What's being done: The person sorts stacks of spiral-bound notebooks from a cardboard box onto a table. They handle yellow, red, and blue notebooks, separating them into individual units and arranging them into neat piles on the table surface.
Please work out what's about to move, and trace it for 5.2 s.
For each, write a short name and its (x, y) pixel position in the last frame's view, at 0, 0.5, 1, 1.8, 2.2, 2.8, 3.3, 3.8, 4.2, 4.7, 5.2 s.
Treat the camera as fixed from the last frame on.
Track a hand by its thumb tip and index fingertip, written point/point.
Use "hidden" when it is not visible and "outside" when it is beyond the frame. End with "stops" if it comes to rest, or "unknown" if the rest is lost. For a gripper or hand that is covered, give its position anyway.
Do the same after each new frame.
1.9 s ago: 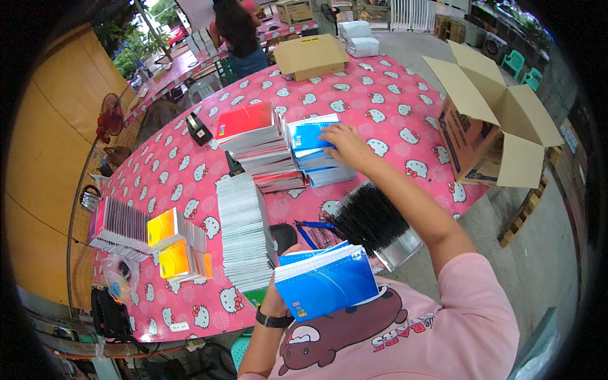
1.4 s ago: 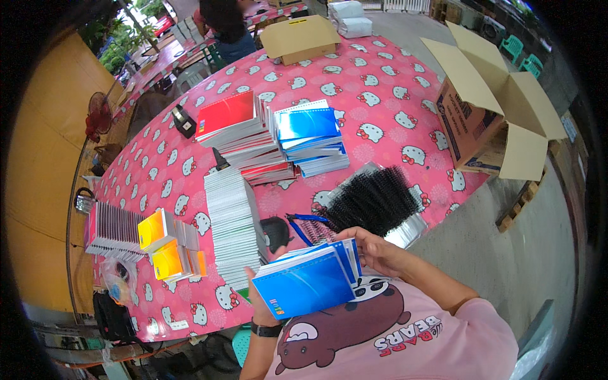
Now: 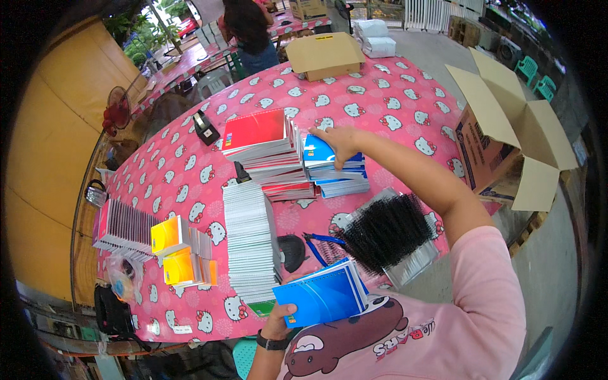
bundle of blue notebooks: (321, 294) (323, 293) (320, 256) (335, 111) (330, 111) (329, 129) stops
left hand: (295, 305)/(300, 278) (296, 302)/(304, 277) (277, 265)/(294, 247) (323, 103)/(313, 102) (331, 151)/(328, 101) (339, 363)/(337, 370) (196, 374)/(191, 369) (210, 309)/(207, 307) (209, 308)/(202, 307) (215, 309)/(215, 300) (204, 309)/(207, 303)
right hand: (342, 170)/(311, 129) (346, 169)/(311, 139) (375, 220)/(360, 211) (350, 99)/(341, 114) (355, 92)/(334, 110) (314, 271)/(310, 265) (312, 315)/(305, 313) (316, 304)/(310, 300) (313, 296)/(313, 290) (324, 282)/(327, 280) (330, 342)/(331, 338)

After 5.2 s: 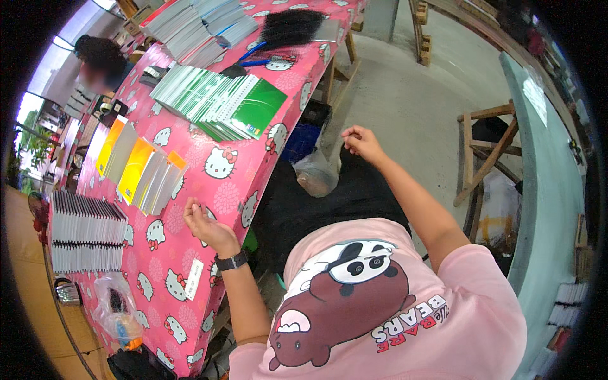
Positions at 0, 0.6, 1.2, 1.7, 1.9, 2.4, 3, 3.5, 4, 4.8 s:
row of green notebooks: (217, 100) (217, 100) (217, 100) (213, 97) (213, 93) (202, 98) stops
stack of yellow and orange notebooks: (149, 178) (149, 178) (149, 178) (149, 178) (149, 178) (149, 178) (149, 178) (148, 168) (152, 152) (160, 127)
stack of yellow notebooks: (117, 149) (117, 149) (117, 149) (117, 149) (117, 149) (117, 149) (117, 149) (117, 149) (117, 149) (127, 103)
left hand: (193, 209)/(192, 201) (184, 252)/(185, 252) (197, 243)/(197, 243) (189, 248)/(186, 247) (194, 243)/(184, 243) (229, 124)/(201, 126) (210, 166)/(189, 167) (177, 189)/(158, 194) (146, 190)/(147, 188) (125, 144)/(138, 129)
right hand: (346, 139)/(344, 138) (361, 154)/(358, 152) (271, 145)/(266, 140) (277, 106)/(269, 68) (264, 112)/(264, 71) (236, 121)/(240, 80) (255, 82)/(256, 63) (234, 186)/(223, 183) (185, 171)/(185, 158) (178, 155)/(182, 134)

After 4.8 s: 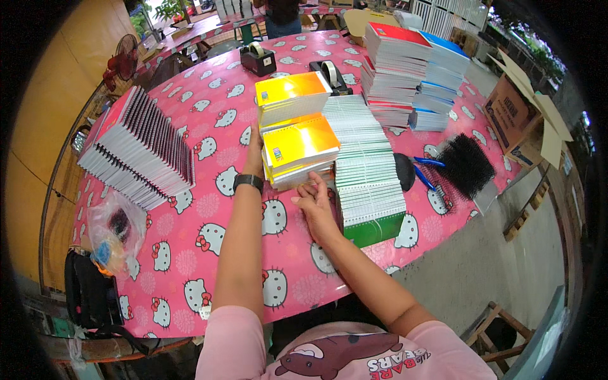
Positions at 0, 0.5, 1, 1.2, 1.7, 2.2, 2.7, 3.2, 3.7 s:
single green notebook: hidden (370, 234) (353, 250) (343, 258) (355, 249) (351, 253) (350, 254) (340, 249) (341, 251)
blue-handled pliers: (422, 167) (422, 167) (422, 167) (422, 167) (422, 167) (427, 151) (407, 145) stops
black spiral coil: hidden hidden hidden hidden hidden hidden hidden (446, 163) (388, 252)
left hand: (251, 122)/(274, 118) (244, 172)/(234, 161) (338, 260)/(335, 241) (328, 263)/(321, 244) (346, 255)/(368, 243) (349, 260)/(363, 252) (352, 261)/(360, 253) (345, 254)/(350, 244) (347, 254)/(349, 247)
right hand: (295, 199)/(311, 174) (389, 227)/(388, 209) (370, 253)/(374, 247) (365, 246)/(362, 244) (427, 183)/(430, 179) (433, 156)/(436, 155) (428, 175)/(431, 172) (451, 161)/(446, 157) (385, 256)/(385, 247)

